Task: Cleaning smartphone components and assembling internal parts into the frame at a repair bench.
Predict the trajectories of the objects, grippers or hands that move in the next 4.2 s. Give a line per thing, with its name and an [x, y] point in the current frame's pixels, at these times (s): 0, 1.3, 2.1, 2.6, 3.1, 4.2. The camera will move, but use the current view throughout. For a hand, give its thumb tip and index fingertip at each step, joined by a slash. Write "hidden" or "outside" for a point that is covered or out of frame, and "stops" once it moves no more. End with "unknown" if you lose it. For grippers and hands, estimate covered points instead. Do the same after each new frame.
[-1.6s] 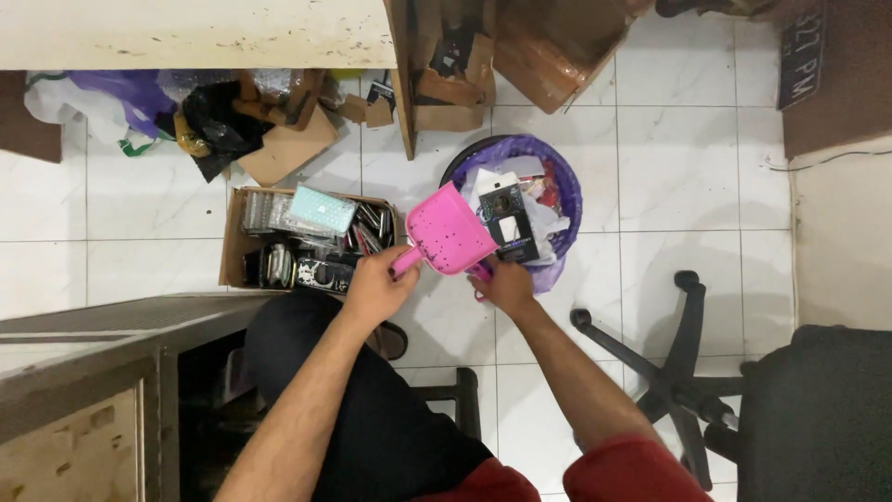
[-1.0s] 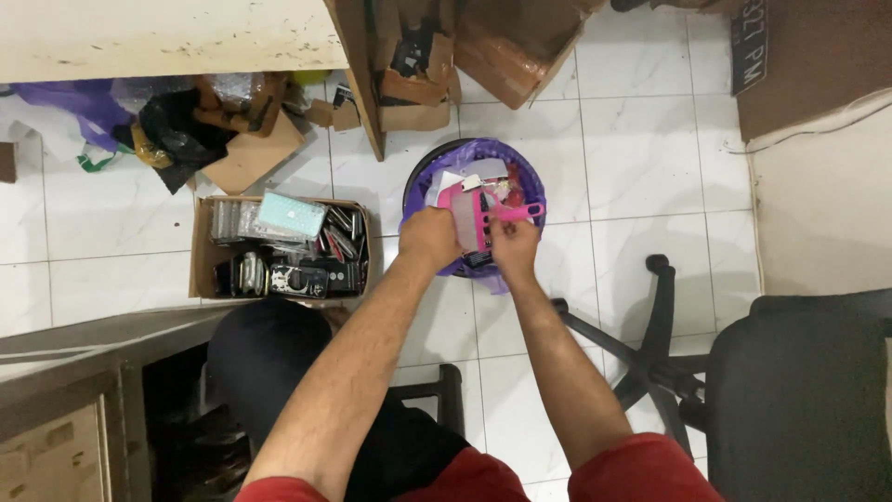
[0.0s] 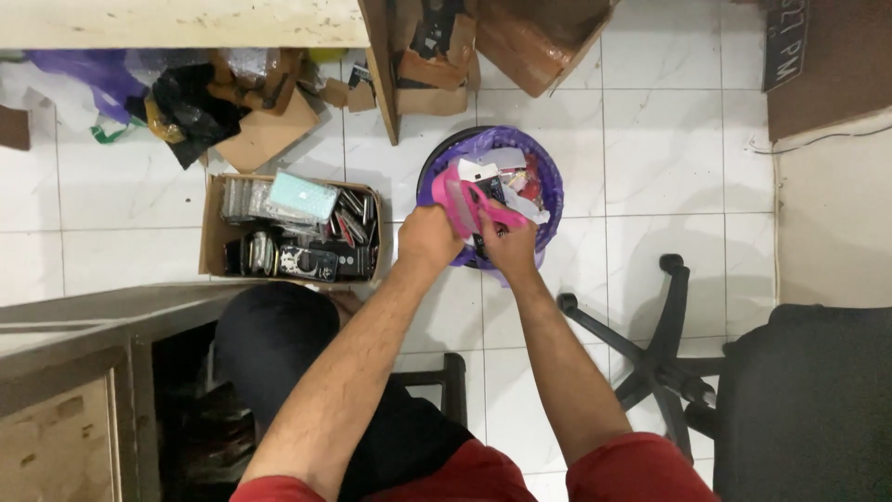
pink dustpan: [453, 195] [336, 260] outside outside outside outside
small pink brush: [474, 205] [331, 260] outside outside outside outside
trash bin with purple liner: [493, 195] [493, 195] [507, 175] hidden hidden hidden
left hand: [458, 235]/[443, 231] [332, 312]/[338, 298] outside outside outside outside
right hand: [484, 209]/[486, 205] [365, 309]/[331, 288] [493, 205]/[478, 203] unknown

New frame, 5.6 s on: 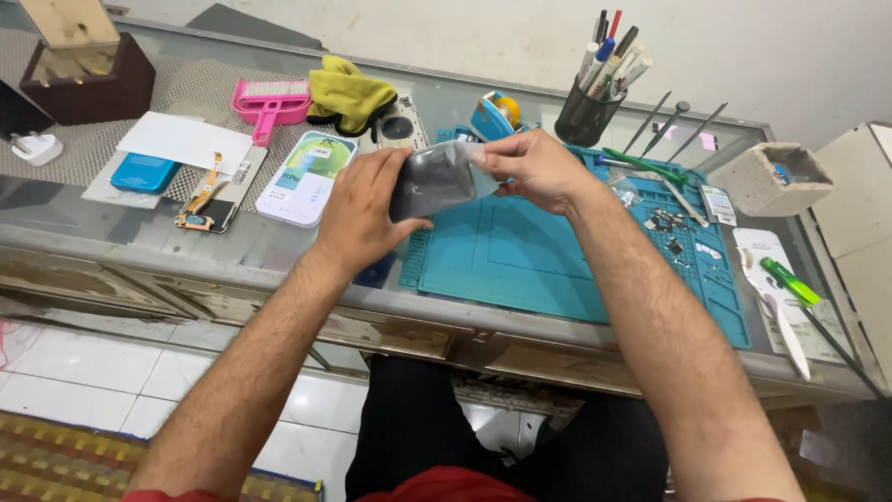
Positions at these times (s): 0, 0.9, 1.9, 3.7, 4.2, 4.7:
grey phone back in plastic sleeve: [432, 179] [418, 188] [359, 215] stops
blue phone frame: hidden [491, 150] [489, 166] [447, 141] [496, 163] [488, 168]
left hand: [425, 223]/[410, 146] [406, 234]/[387, 167] [469, 223]/[447, 137] [419, 180]/[456, 166] [480, 212]/[458, 141] [479, 214]/[449, 148]
right hand: [476, 161]/[470, 155] [541, 122]/[529, 124] [536, 136]/[524, 135] unknown

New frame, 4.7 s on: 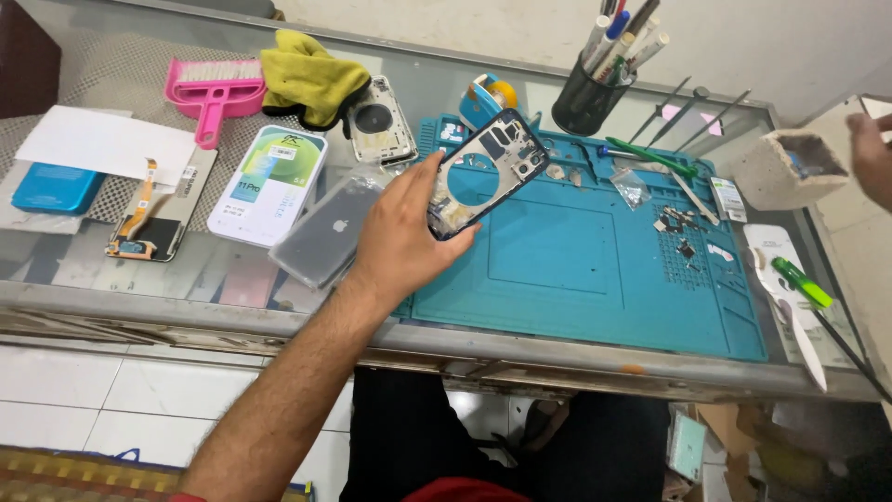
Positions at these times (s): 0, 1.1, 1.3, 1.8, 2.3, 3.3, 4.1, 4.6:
blue phone frame: [484, 174] [348, 112] [526, 103] [641, 248] [651, 262] [579, 231] [574, 244] [565, 203]
yellow and black cloth: [309, 78] outside [658, 83] [686, 219] [670, 234] [580, 176] [589, 202] [594, 178]
left hand: [475, 228]/[438, 152] [394, 183]/[291, 116] [547, 195]/[451, 112] [594, 242]/[557, 198] [581, 242]/[575, 207] [527, 169]/[539, 181] [569, 174]/[573, 170] [520, 150]/[529, 161]
right hand: [854, 106]/[870, 133] outside [697, 14]/outside [711, 185]/[702, 177] [701, 210]/[705, 180] [612, 175]/[609, 135] [600, 171]/[589, 190] [660, 145]/[612, 185]

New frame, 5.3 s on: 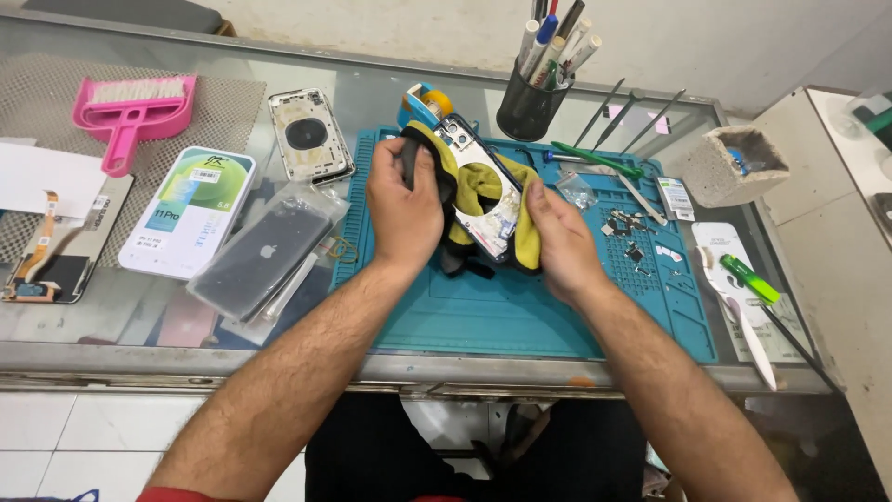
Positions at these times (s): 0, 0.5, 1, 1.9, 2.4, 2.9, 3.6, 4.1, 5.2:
blue phone frame: [481, 190] [478, 200] [489, 259] [476, 231] [514, 219] [509, 239] [497, 259] [498, 218] [473, 214]
yellow and black cloth: [477, 198] [477, 209] [514, 216] [471, 186] [250, 101] [64, 30] outside [97, 59] [97, 59]
left hand: [421, 152]/[418, 150] [426, 148]/[440, 151] [493, 197]/[490, 178] [447, 161]/[441, 158] unknown
right hand: [528, 174]/[504, 203] [521, 191]/[511, 206] [523, 183]/[515, 179] [509, 207]/[499, 199] [548, 187]/[536, 191] [532, 203]/[517, 216] [505, 217]/[496, 241] [527, 193]/[514, 189] [479, 258]/[474, 239]

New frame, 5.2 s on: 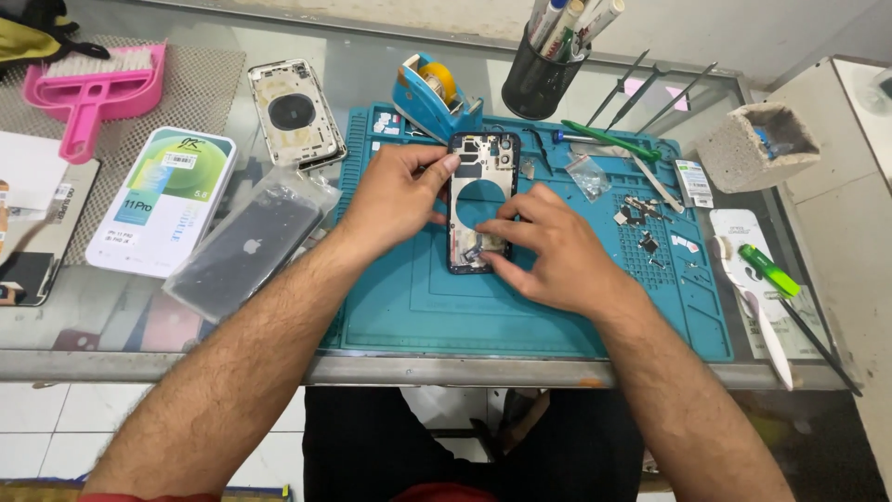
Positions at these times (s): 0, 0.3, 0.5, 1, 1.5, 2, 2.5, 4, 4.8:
blue phone frame: [481, 202] [481, 199] [489, 193] [511, 190] [507, 188] [476, 196] [484, 217] [460, 222] [487, 198]
left hand: [449, 160]/[460, 158] [456, 155]/[462, 154] [469, 152]/[471, 152] [490, 188]/[487, 154] [482, 172]/[480, 149] [466, 159]/[458, 144] [497, 224]/[499, 164] [459, 206]/[515, 208] [512, 230]/[461, 140]
right hand: [487, 250]/[482, 230] [489, 236]/[488, 207] [483, 238]/[523, 162] [505, 235]/[519, 160] [493, 234]/[519, 158] [505, 219]/[504, 180] [490, 241]/[498, 219] [532, 184]/[532, 208] [521, 219]/[511, 221]

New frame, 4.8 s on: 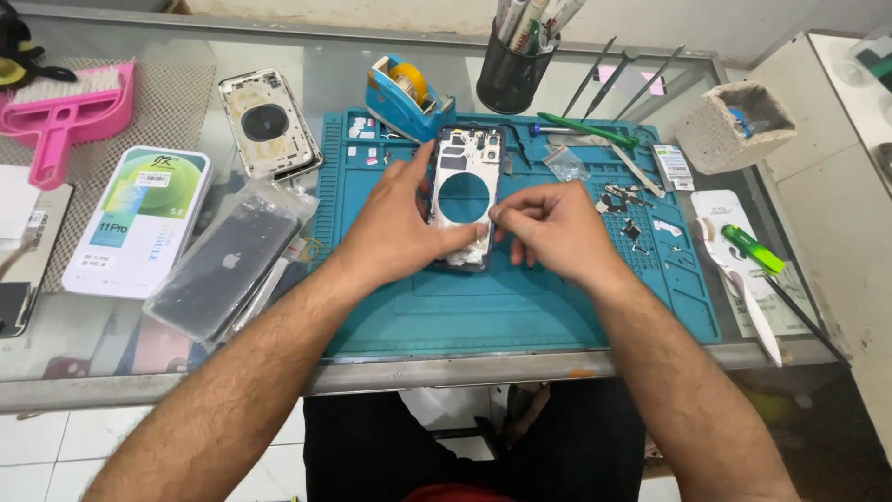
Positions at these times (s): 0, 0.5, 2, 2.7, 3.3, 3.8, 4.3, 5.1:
blue phone frame: [464, 197] [457, 181] [472, 272] [468, 270] [477, 264] [481, 260] stops
thin black tool: [806, 319] [806, 319] hidden hidden [657, 301] [570, 285] [572, 285] [579, 291]
left hand: [489, 228]/[434, 140] [457, 244]/[436, 144] [428, 269]/[426, 243] [464, 270]/[461, 232] [460, 315]/[451, 227] [446, 297]/[446, 231] [447, 297]/[452, 219] [446, 294]/[454, 215]
right hand: [499, 215]/[491, 218] [580, 141]/[590, 201] unknown

